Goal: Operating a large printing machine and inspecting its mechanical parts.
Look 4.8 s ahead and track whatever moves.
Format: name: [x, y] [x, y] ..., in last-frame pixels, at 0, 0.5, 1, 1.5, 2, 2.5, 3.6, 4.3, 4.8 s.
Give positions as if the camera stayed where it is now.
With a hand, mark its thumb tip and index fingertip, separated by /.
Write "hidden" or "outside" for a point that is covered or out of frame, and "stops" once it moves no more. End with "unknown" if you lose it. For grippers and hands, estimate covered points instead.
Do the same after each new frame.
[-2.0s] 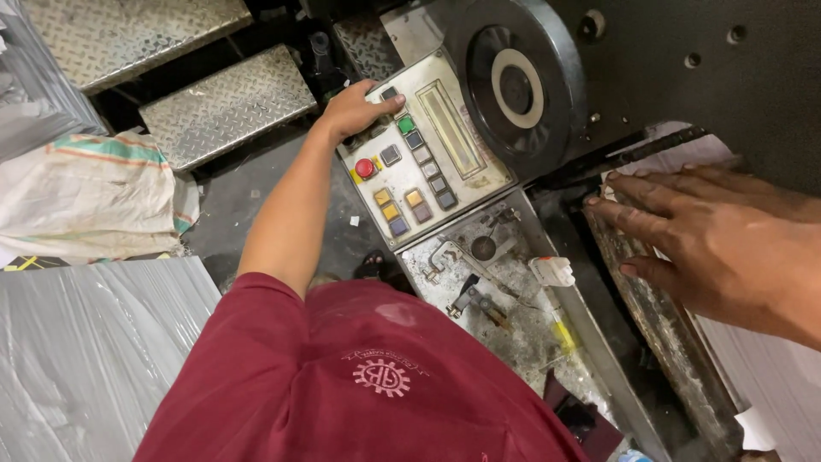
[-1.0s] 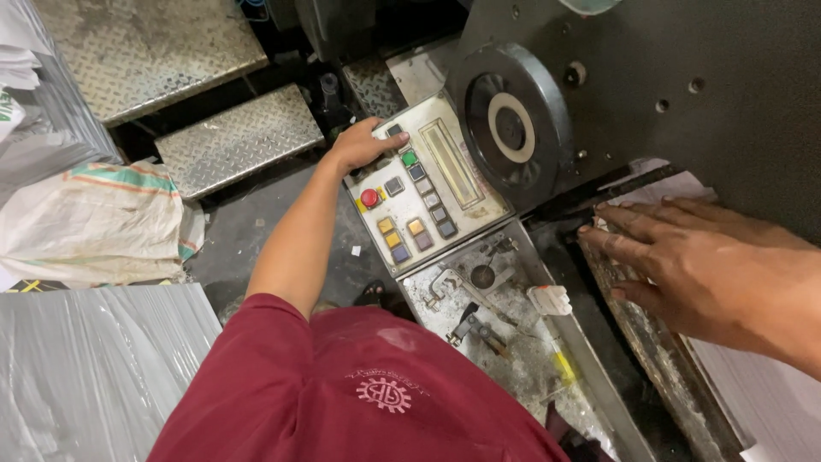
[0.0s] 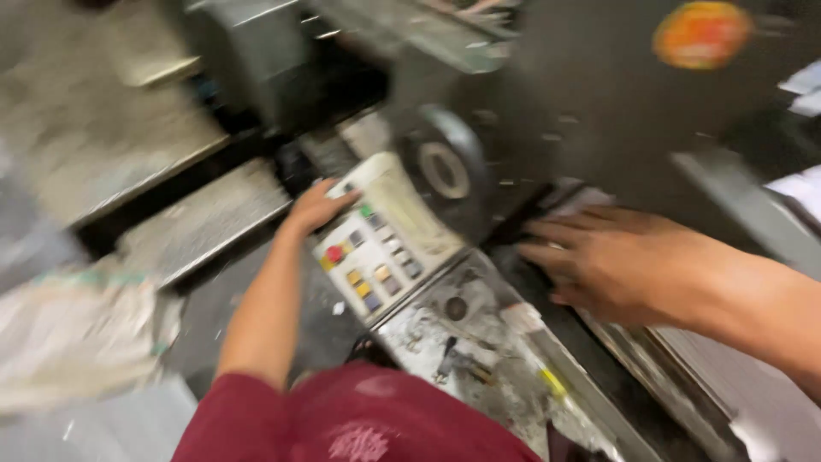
right hand: [553, 296]/[521, 246] [561, 309]/[526, 250] [560, 311]/[530, 257] [562, 312]/[520, 254] [558, 304]/[521, 258] [555, 294]/[524, 243] [563, 292]/[532, 242] [565, 297]/[536, 252] [572, 297]/[538, 250]

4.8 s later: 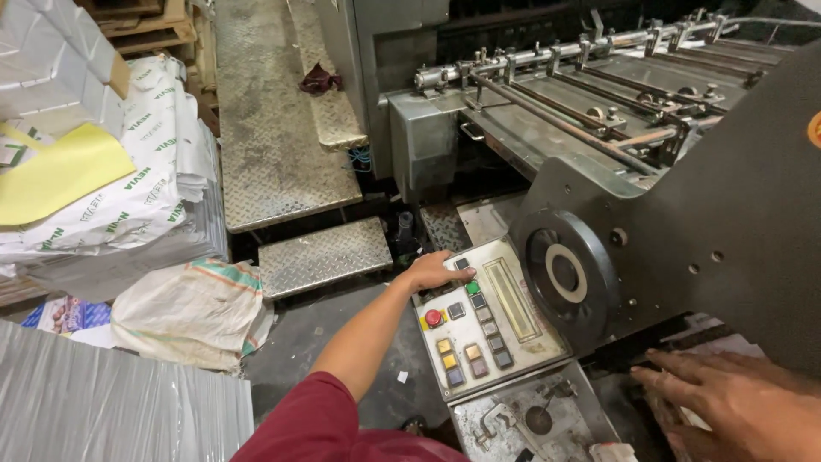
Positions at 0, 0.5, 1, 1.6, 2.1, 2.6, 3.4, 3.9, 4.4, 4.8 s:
right hand: [671, 433]/[638, 372] [679, 452]/[649, 386] [682, 460]/[653, 388] [671, 451]/[639, 382] [671, 449]/[642, 382] [664, 446]/[640, 382] [665, 445]/[638, 381] [679, 441]/[645, 381] [680, 419]/[653, 375] [682, 411]/[654, 370]

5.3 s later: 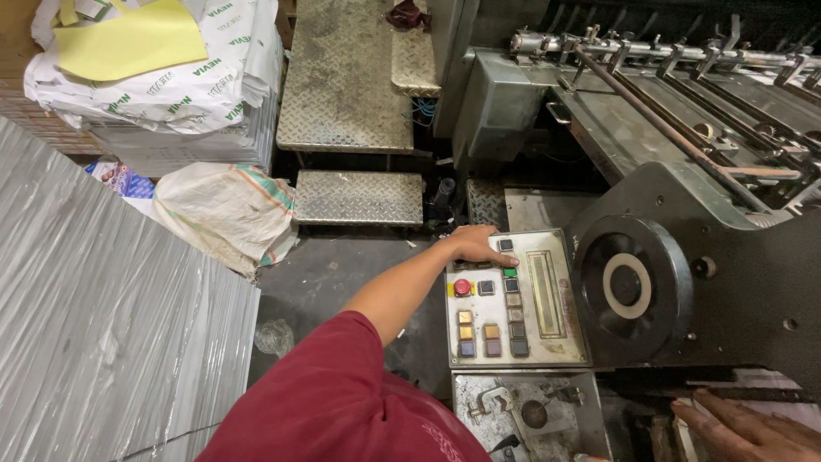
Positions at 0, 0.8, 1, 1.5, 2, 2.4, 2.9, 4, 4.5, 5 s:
right hand: [702, 448]/[683, 410] outside/[683, 404] outside/[684, 406] outside/[682, 409] outside/[685, 413] outside/[684, 412] outside/[692, 416] outside/[685, 416] outside/[674, 412] outside/[675, 416]

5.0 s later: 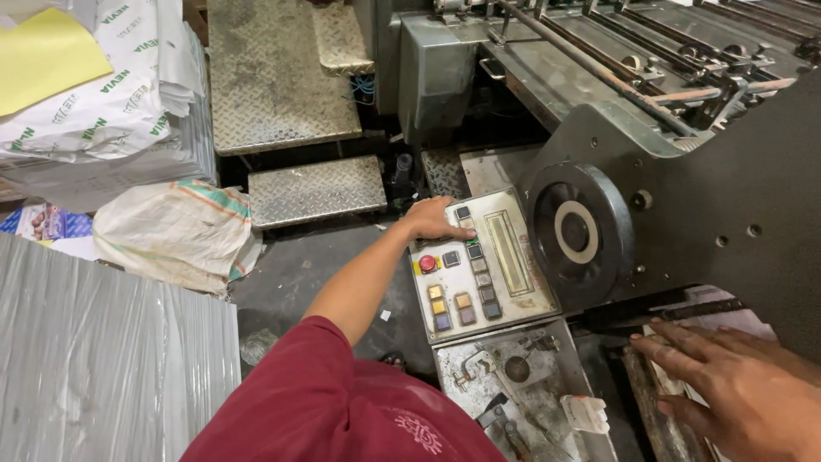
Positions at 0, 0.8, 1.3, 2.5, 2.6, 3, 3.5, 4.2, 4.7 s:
left hand: [471, 241]/[454, 205] [474, 227]/[456, 205] [475, 220]/[454, 204] [474, 228]/[457, 206] [472, 228]/[455, 206] [467, 229]/[450, 211] [468, 229]/[450, 209] [464, 225]/[453, 213] [472, 225]/[462, 209]
right hand: [660, 404]/[639, 342] [656, 403]/[636, 346] [660, 401]/[642, 341] [666, 404]/[644, 342] [665, 402]/[640, 338] [658, 395]/[636, 335] [654, 401]/[640, 338] [655, 405]/[631, 336] [748, 337]/[744, 291]

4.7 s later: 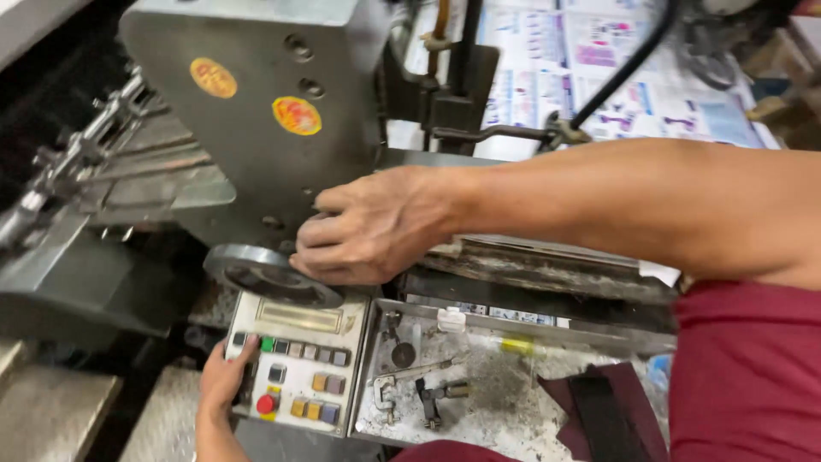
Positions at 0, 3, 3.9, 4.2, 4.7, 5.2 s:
left hand: [256, 339]/[240, 337] [196, 309]/[226, 321] [189, 320]/[211, 333] [177, 311]/[202, 328] [153, 315]/[178, 330] [184, 313]/[207, 329]
right hand: [344, 260]/[308, 248] [450, 239]/[458, 217] [379, 356]/[378, 318] [389, 336]/[390, 294] [417, 336]/[437, 292] [409, 328]/[410, 291]

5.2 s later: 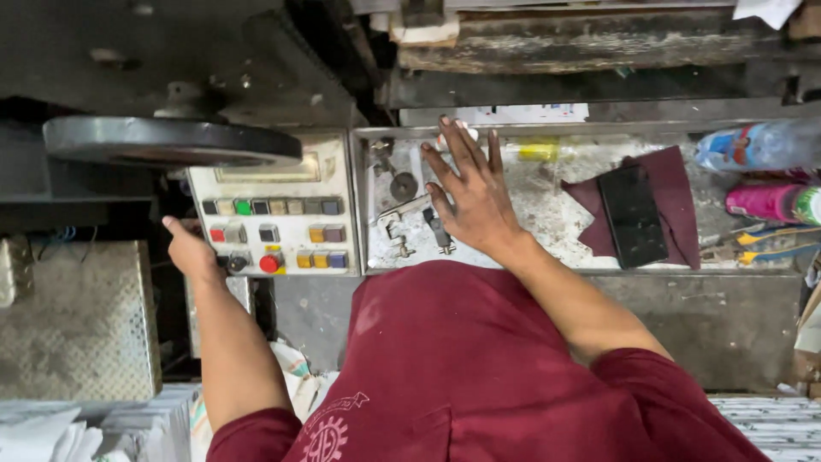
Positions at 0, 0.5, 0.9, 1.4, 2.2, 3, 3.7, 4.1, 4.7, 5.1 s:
small metal runner wheel on a bracket arm: [398, 178] [398, 178] [384, 188] [403, 201] [389, 198] [409, 209] [379, 228] [382, 222] [362, 220] [368, 240]
left hand: [165, 218]/[202, 222] [179, 226]/[217, 229] [180, 231]/[214, 234] [190, 228]/[220, 234] [192, 230]/[221, 234] [192, 229]/[214, 234] [335, 218]/[372, 211] [375, 223]/[385, 212] [336, 228]/[340, 217] [343, 239]/[339, 219]
right hand: [432, 186]/[424, 144] [430, 191]/[435, 140] [381, 208]/[396, 185] [408, 195]/[399, 205] [393, 195]/[377, 200] [404, 195]/[389, 185] [389, 217]/[382, 197] [398, 231]/[379, 206] [410, 214]/[397, 184] [397, 261]/[385, 197]

